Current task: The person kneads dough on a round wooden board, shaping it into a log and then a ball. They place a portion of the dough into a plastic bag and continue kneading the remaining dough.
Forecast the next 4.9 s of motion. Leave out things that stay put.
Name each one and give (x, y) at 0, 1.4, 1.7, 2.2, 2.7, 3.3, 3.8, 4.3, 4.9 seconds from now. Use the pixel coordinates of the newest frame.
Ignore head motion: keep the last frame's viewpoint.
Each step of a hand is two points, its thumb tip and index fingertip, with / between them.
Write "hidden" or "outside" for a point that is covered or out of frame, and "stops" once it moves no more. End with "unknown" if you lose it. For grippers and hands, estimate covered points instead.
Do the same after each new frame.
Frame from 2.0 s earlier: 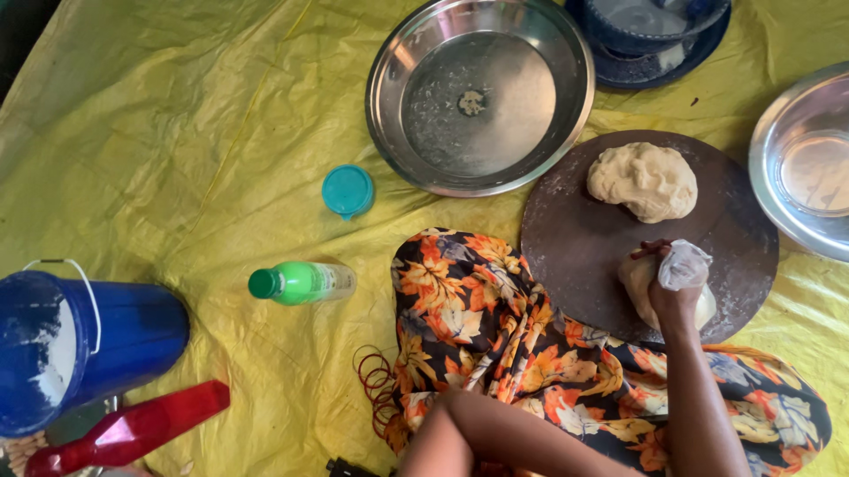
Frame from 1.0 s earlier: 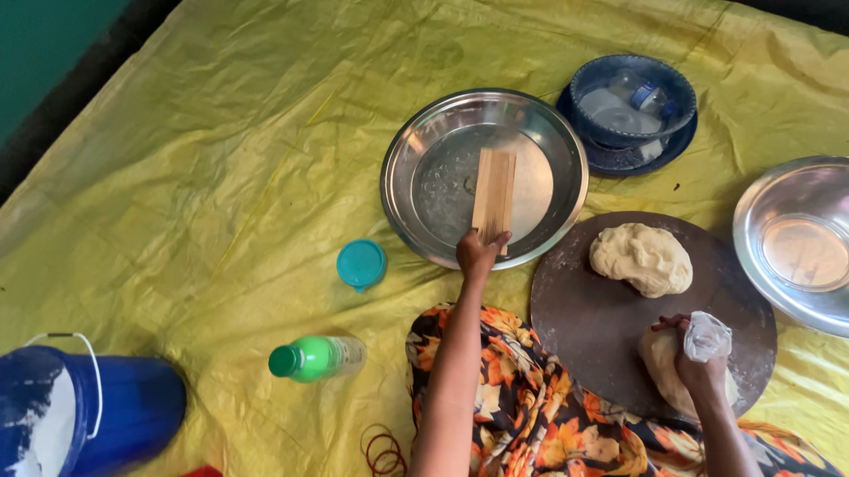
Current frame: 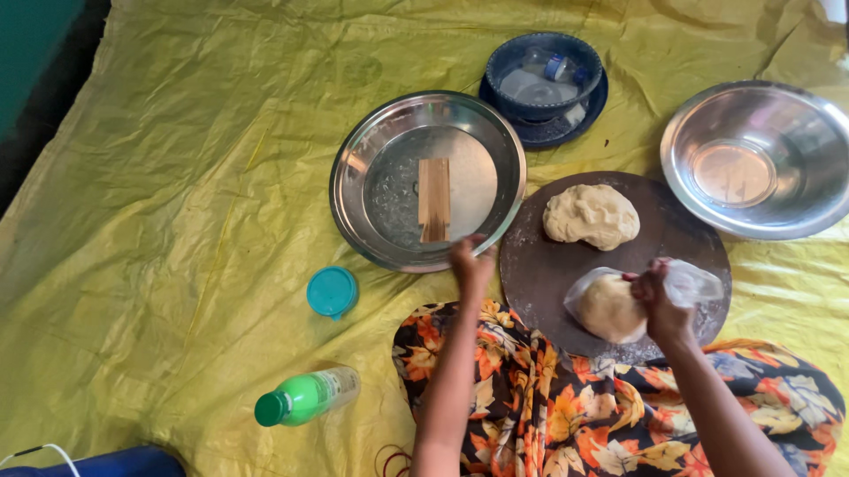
clear plastic bag of dough: (621, 305) (617, 310) (629, 316) (672, 349) (652, 303) (675, 309) (693, 333) (629, 315) (636, 325)
left hand: (494, 249)/(482, 242) (570, 290)/(563, 267) (554, 269)/(567, 267) (637, 279)/(682, 274) (614, 296)/(681, 280) (588, 292)/(672, 298) (586, 287)/(661, 275) (596, 279)/(665, 271) (577, 292)/(632, 288)
right hand: (662, 267)/(655, 269) (631, 271)/(626, 279) (656, 281)/(652, 300) (755, 271)/(739, 295) (676, 311)/(677, 318) (664, 261)/(662, 264) (740, 215)/(745, 239) (731, 228)/(729, 250) (600, 338)/(588, 316)

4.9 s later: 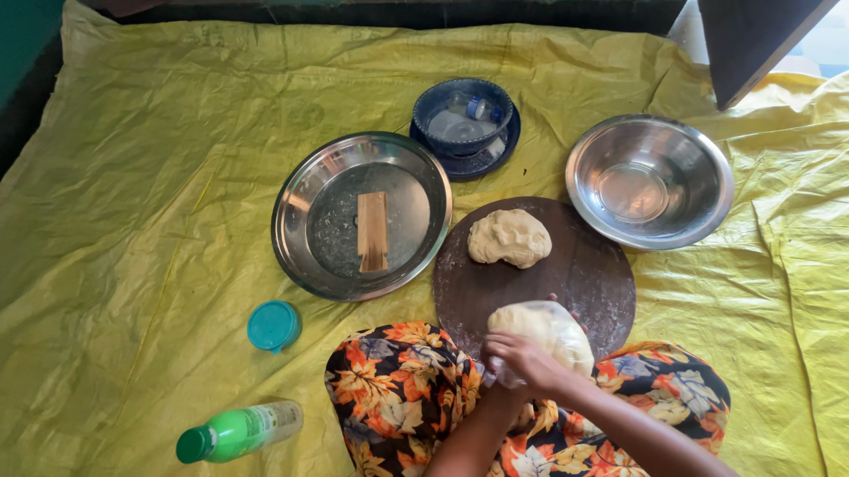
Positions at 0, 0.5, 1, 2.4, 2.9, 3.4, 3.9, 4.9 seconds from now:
clear plastic bag of dough: (543, 341) (563, 334) (606, 310) (605, 206) stops
bare lump of dough: (509, 237) (509, 237) (509, 237) (509, 237) (509, 237) (509, 237) (509, 237) (500, 255)
left hand: (492, 316)/(542, 311) (507, 283)/(552, 291) (487, 232)/(508, 241) (452, 291)/(450, 287) (453, 295)/(453, 290) (449, 296)/(451, 289) (445, 300)/(447, 296) (505, 282)/(489, 237)
right hand: (507, 352)/(496, 333) (583, 326)/(568, 289) (607, 303)/(582, 293) (598, 244)/(607, 244) (580, 251)/(598, 265) (607, 240)/(603, 235) (519, 222)/(530, 220) (509, 290)/(502, 239)

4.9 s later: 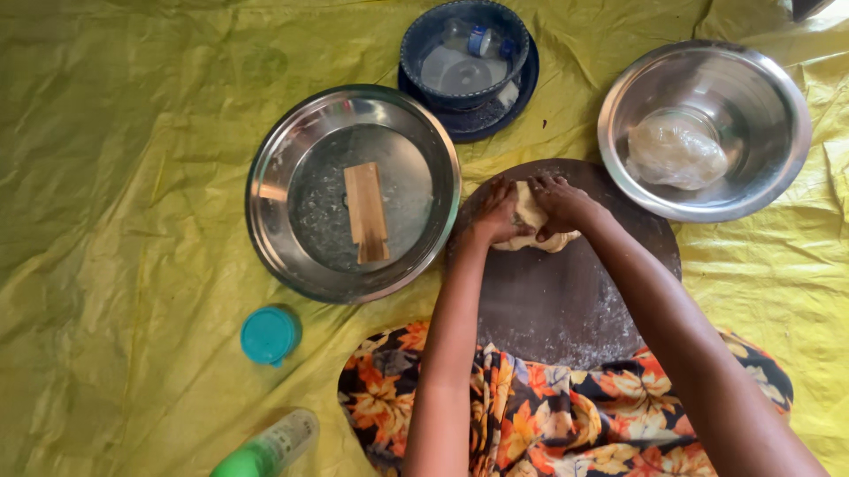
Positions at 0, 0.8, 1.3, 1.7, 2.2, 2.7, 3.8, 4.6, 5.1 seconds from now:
bare lump of dough: (533, 216) (532, 219) (543, 238) (542, 260) (536, 252) (537, 241) (540, 287) (550, 302) (614, 220)
left hand: (534, 233)/(513, 177) (510, 215)/(514, 204) (532, 299)/(527, 246) (506, 258)/(493, 229) (517, 278)/(516, 219) (510, 232)/(516, 208) (524, 305)/(523, 258) (523, 305)/(526, 287) (593, 236)/(592, 201)
right hand: (540, 244)/(530, 179) (542, 222)/(538, 196) (552, 301)/(545, 249) (573, 268)/(574, 214) (525, 278)/(525, 220) (543, 244)/(541, 214) (546, 325)/(534, 257) (555, 314)/(560, 287) (625, 247)/(637, 200)

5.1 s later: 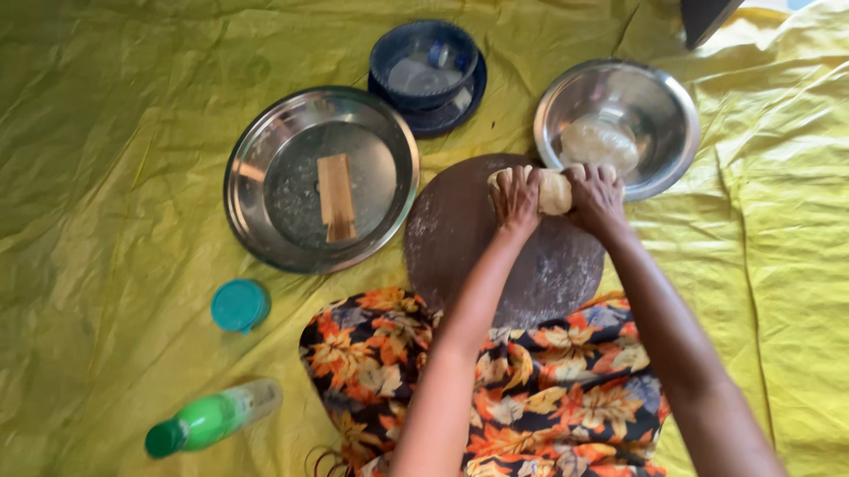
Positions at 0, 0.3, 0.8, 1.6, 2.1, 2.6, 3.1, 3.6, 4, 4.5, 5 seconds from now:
bare lump of dough: (549, 191) (544, 201) (474, 272) (510, 210) (494, 231) (493, 232) (485, 231) (491, 225) (495, 235) (495, 245) (493, 233)
left hand: (535, 211)/(533, 179) (520, 236)/(532, 198) (447, 265)/(471, 257) (494, 269)/(491, 243) (434, 224)/(432, 224) (473, 223)/(468, 204) (505, 263)/(480, 211) (495, 215)/(475, 210) (493, 236)/(484, 223) (464, 258)/(464, 207) (495, 247)/(488, 203)
right hand: (559, 215)/(566, 175) (560, 232)/(559, 205) (471, 293)/(478, 282) (533, 256)/(523, 239) (556, 222)/(558, 210) (521, 223)/(520, 194) (494, 240)/(494, 194) (486, 206)/(501, 190) (505, 251)/(512, 215) (519, 262)/(527, 209) (496, 244)/(493, 206)

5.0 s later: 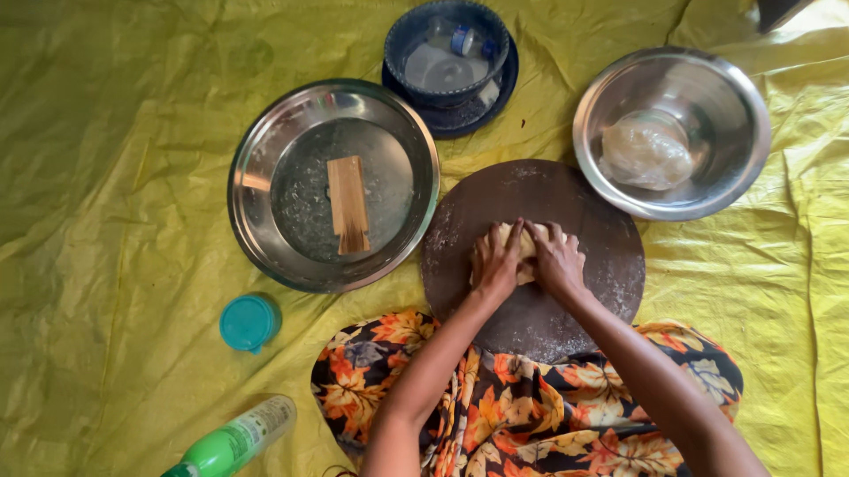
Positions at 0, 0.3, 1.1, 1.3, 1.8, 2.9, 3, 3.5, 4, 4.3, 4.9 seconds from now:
bare lump of dough: (525, 253) (520, 239) (531, 273) (533, 281) (526, 285) (524, 242) (528, 251) (522, 266) (519, 244) (525, 238) (517, 257)
left hand: (527, 265)/(520, 217) (503, 219)/(509, 202) (498, 310)/(526, 267) (463, 287)/(510, 260) (504, 304)/(514, 262) (511, 228)/(513, 210) (515, 242)/(518, 219) (501, 301)/(514, 246) (497, 235)/(509, 218) (508, 227)/(508, 207) (489, 298)/(510, 230)
right hand: (528, 264)/(526, 221) (536, 216)/(526, 199) (555, 314)/(535, 272) (578, 301)/(579, 248) (543, 304)/(529, 255) (524, 243)/(533, 208) (527, 259)/(534, 220) (556, 301)/(527, 246) (512, 257)/(521, 212) (519, 235)/(533, 204) (552, 299)/(522, 249)

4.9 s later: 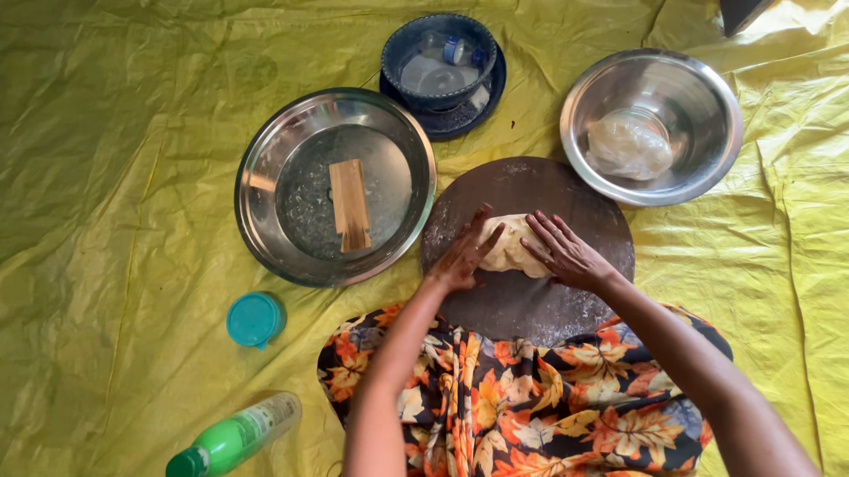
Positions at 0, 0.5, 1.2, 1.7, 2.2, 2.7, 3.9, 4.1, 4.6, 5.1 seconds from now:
bare lump of dough: (513, 245) (509, 231) (522, 231) (515, 241) (517, 239) (522, 256) (517, 254) (521, 248) (517, 266) (509, 272)
left hand: (488, 289)/(506, 221) (522, 255)/(497, 198) (535, 280)/(506, 214) (493, 263)/(489, 209) (499, 235)/(495, 211) (507, 245)/(509, 225) (500, 220)/(500, 219) (502, 216)/(500, 212) (509, 290)/(506, 245) (510, 283)/(497, 245)
right hand: (549, 288)/(519, 238) (505, 238)/(505, 204) (517, 266)/(517, 218) (530, 264)/(531, 207) (514, 230)/(506, 194) (532, 249)/(519, 227) (520, 220)/(516, 208) (525, 216)/(522, 204) (534, 279)/(526, 254) (515, 271)/(503, 239)

